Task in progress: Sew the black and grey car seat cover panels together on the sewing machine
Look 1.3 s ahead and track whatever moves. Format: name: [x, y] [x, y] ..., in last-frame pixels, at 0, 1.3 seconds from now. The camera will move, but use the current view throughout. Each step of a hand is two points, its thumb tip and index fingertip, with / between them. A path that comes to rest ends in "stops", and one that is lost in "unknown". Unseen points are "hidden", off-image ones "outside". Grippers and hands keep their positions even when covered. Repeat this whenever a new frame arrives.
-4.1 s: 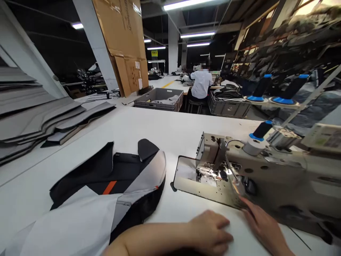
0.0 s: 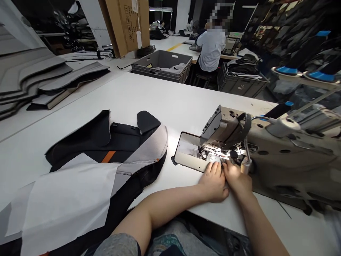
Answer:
left hand: [230, 190]/[224, 167] [209, 202]/[213, 194]
right hand: [224, 164]/[225, 164] [211, 158]/[213, 160]

